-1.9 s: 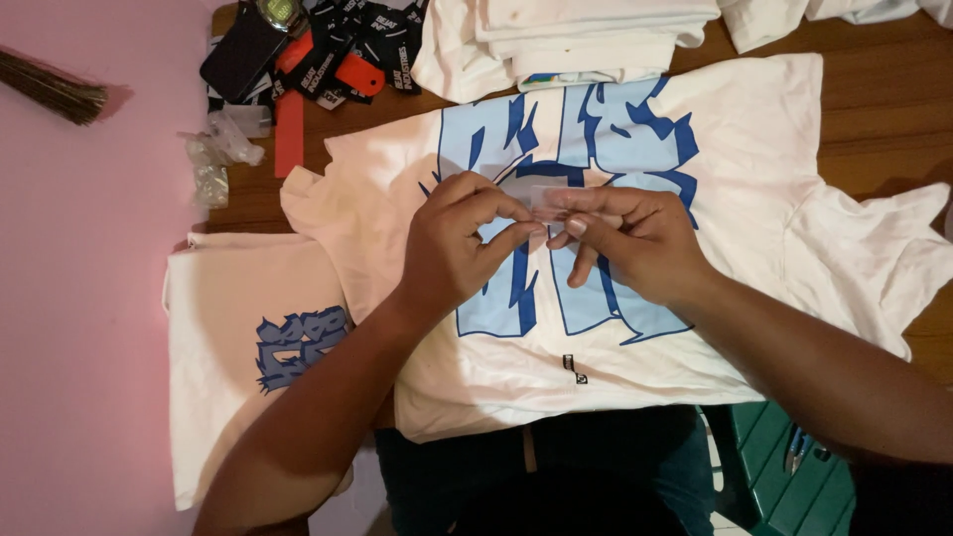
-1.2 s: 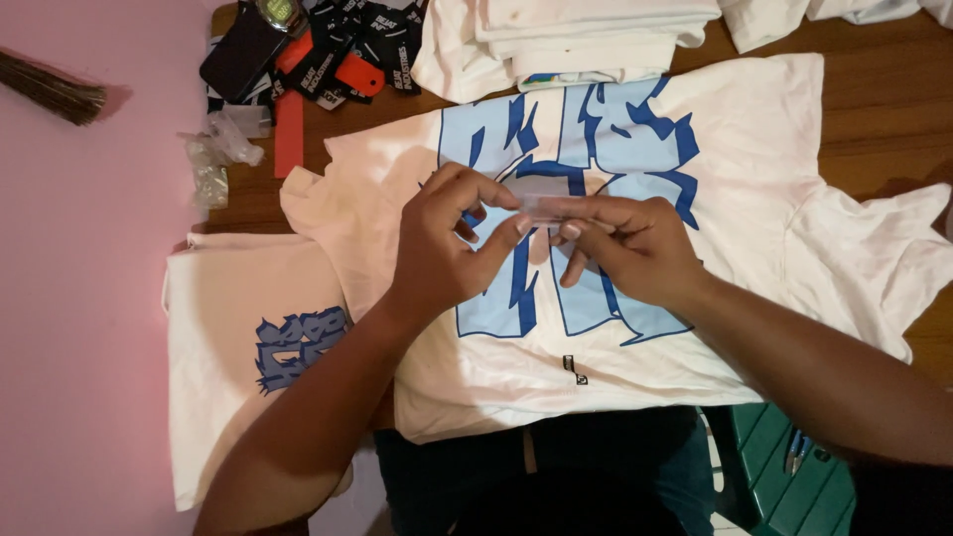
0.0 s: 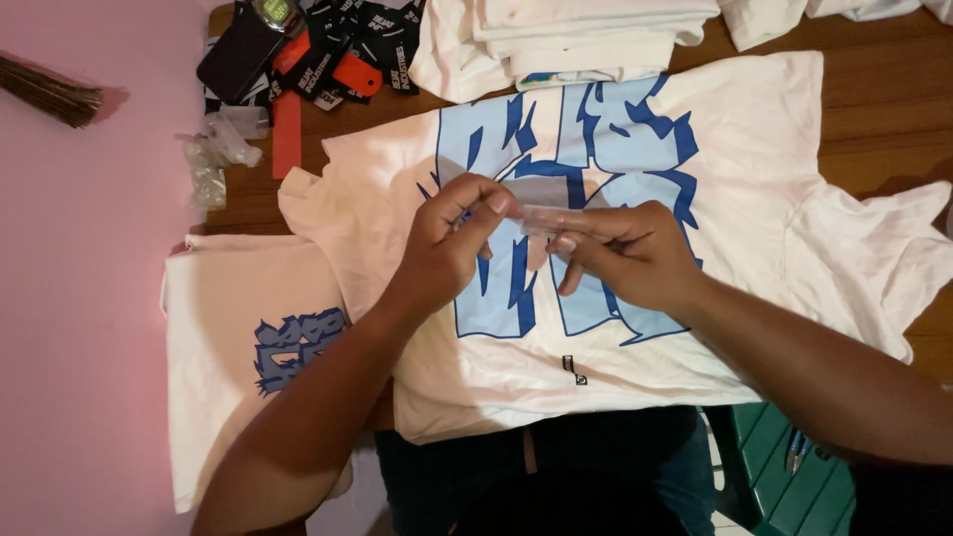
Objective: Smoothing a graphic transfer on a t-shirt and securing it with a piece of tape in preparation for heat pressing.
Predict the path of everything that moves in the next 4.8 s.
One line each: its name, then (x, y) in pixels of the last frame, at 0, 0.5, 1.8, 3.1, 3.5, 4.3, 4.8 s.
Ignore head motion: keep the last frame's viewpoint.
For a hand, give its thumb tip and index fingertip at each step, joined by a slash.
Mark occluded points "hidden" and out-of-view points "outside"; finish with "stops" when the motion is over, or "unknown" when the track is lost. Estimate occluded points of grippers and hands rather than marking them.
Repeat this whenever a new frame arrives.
left hand: (500, 196)/(520, 208) (524, 222)/(524, 218) (515, 228)/(511, 215) (531, 224)/(533, 212) (527, 240)/(534, 216) (521, 230)/(528, 188) (516, 242)/(526, 193)
right hand: (564, 248)/(542, 212) (578, 226)/(552, 194) (574, 234)/(547, 208) (562, 248)/(534, 223) (559, 249)/(530, 223) (562, 253)/(534, 215) (543, 317)/(550, 242)

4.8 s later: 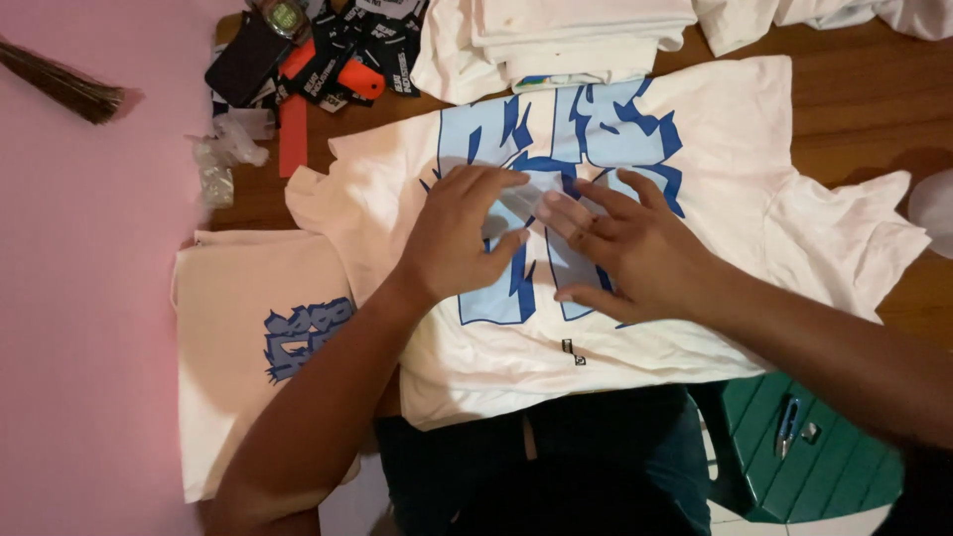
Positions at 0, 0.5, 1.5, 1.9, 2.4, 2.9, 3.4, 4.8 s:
piece of clear tape: (561, 213) (569, 248) (571, 245) (570, 244) (582, 221) (587, 216) (612, 204) (583, 216)
left hand: (518, 228)/(527, 180) (573, 304)/(560, 187) (594, 302)/(577, 178) (588, 296)/(576, 178) (590, 295)/(578, 173) (590, 295)/(577, 174) (591, 296)/(578, 172) (594, 278)/(557, 164)
right hand: (546, 295)/(550, 226) (574, 331)/(560, 253) (580, 337)/(555, 247) (582, 335)/(555, 246) (636, 244)/(569, 229) (661, 222)/(571, 221) (648, 270)/(594, 210) (600, 305)/(565, 224)

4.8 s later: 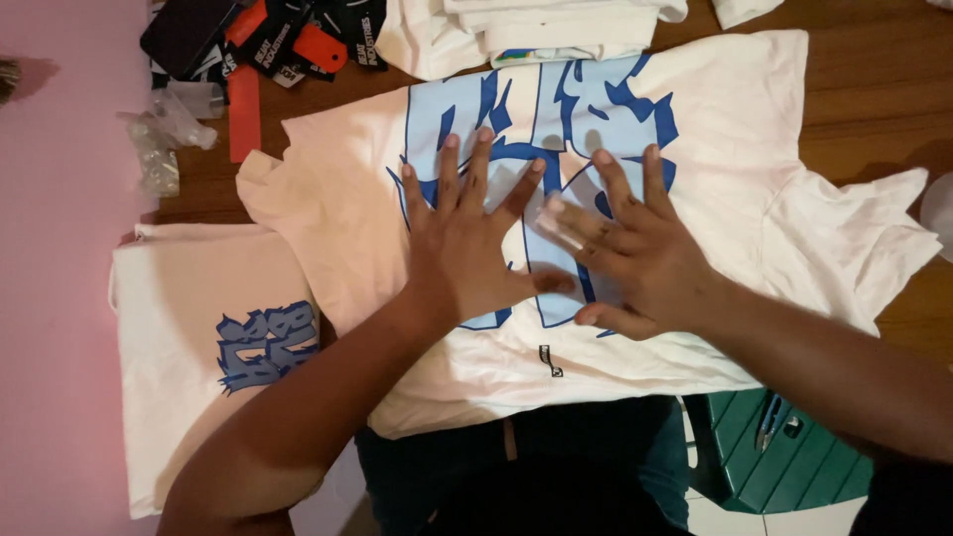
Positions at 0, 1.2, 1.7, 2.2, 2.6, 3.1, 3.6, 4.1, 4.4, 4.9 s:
piece of clear tape: (563, 220) (551, 223) (558, 228) (567, 218) (549, 234) (549, 234) (551, 224) (564, 210) (562, 211) (544, 236)
right hand: (578, 321)/(544, 228) (563, 331)/(542, 230) (562, 326)/(540, 225) (567, 320)/(552, 216) (550, 330)/(528, 231) (554, 329)/(533, 228) (553, 308)/(533, 221) (562, 289)/(545, 205) (559, 296)/(541, 207) (556, 318)/(529, 233)

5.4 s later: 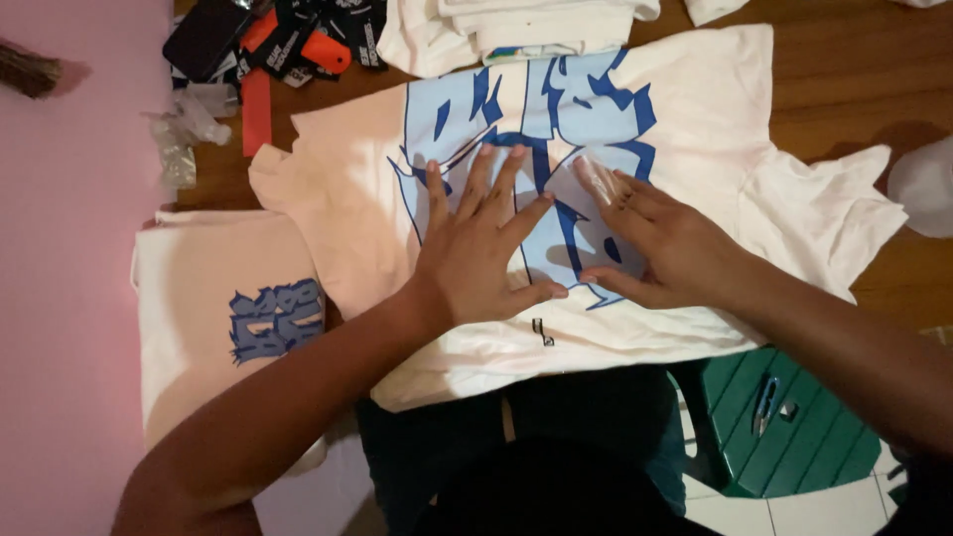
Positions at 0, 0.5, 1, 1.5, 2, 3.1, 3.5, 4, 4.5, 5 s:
piece of clear tape: (599, 182) (550, 224) (563, 210) (564, 213) (539, 249) (556, 255) (543, 284) (550, 282) (551, 284) (588, 247)
left hand: (566, 291)/(551, 196) (562, 319)/(541, 181) (558, 321)/(537, 178) (562, 314)/(537, 178) (555, 289)/(529, 175) (560, 326)/(549, 188) stops
right hand: (583, 283)/(583, 173) (559, 304)/(538, 225) (557, 294)/(550, 204) (558, 301)/(552, 203) (559, 333)/(521, 248) (582, 331)/(544, 263) (573, 348)/(526, 288) (579, 344)/(553, 295) (581, 338)/(537, 289) (616, 326)/(573, 252)

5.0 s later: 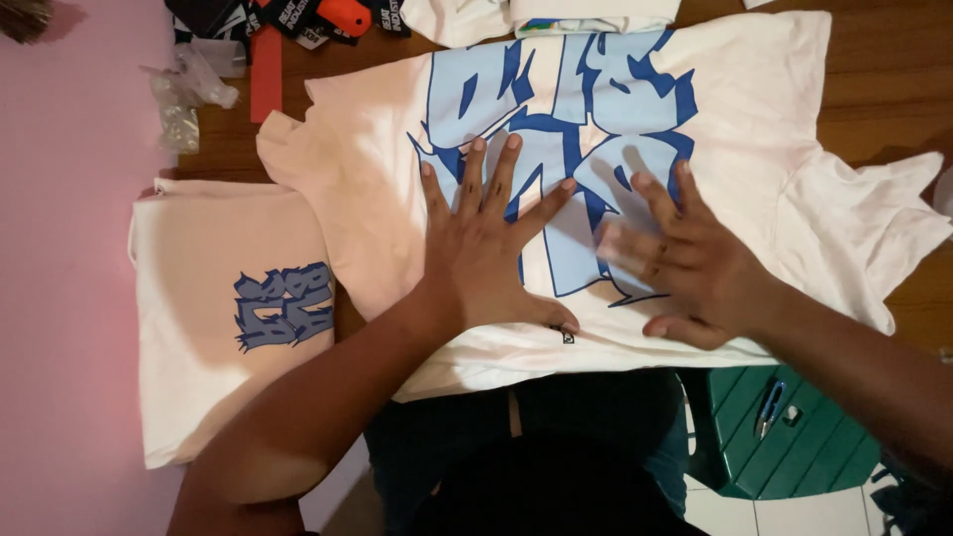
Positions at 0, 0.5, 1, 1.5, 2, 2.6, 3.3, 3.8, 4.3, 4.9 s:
piece of clear tape: (621, 246) (607, 265) (657, 196) (594, 89) (557, 164) (573, 143) (573, 167) (565, 177) (592, 126) (581, 174)
left hand: (578, 326)/(573, 175) (577, 326)/(570, 174) (580, 333)/(573, 182) (570, 188)/(564, 131) (568, 230)/(545, 98) (567, 231)/(543, 98) (569, 236)/(545, 95) (568, 245)/(543, 97) stops
right hand: (646, 331)/(604, 250) (634, 331)/(588, 274) (662, 283)/(642, 191) (565, 183)/(587, 83) (563, 235)/(539, 165) (574, 198)/(554, 145) (603, 235)/(556, 174) (596, 217)/(548, 177) (613, 197)/(571, 131) (612, 231)/(569, 192)

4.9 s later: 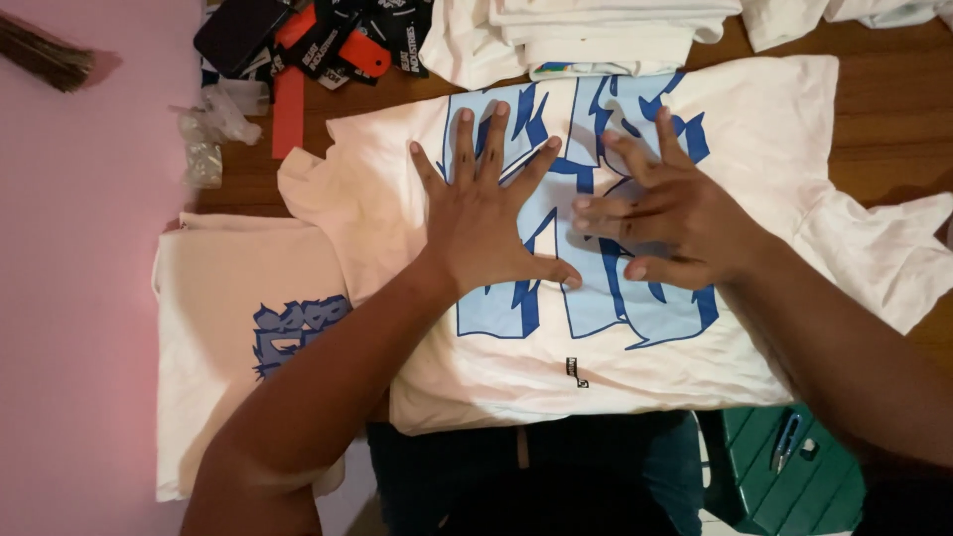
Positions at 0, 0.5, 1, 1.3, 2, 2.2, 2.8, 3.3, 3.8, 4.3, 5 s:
piece of clear tape: (594, 216) (592, 192) (633, 142) (646, 112) (553, 154) (551, 179) (596, 130) (571, 166) (598, 126) (571, 137) (520, 180)
left hand: (579, 283)/(556, 137) (581, 284)/(554, 136) (580, 284)/(554, 139) (577, 241)/(547, 146) (562, 252)/(528, 126) (560, 252)/(526, 127) (559, 255)/(525, 128) (559, 254)/(524, 127) (549, 238)/(526, 130) (516, 229)/(509, 150) (521, 229)/(504, 138)
right hand: (626, 273)/(582, 232) (617, 244)/(576, 196) (633, 212)/(606, 137) (628, 193)/(633, 105) (553, 230)/(536, 155) (567, 225)/(537, 176) (591, 191)/(583, 166) (592, 209)/(554, 159) (598, 191)/(572, 140) (549, 242)/(547, 132) (527, 238)/(501, 182)

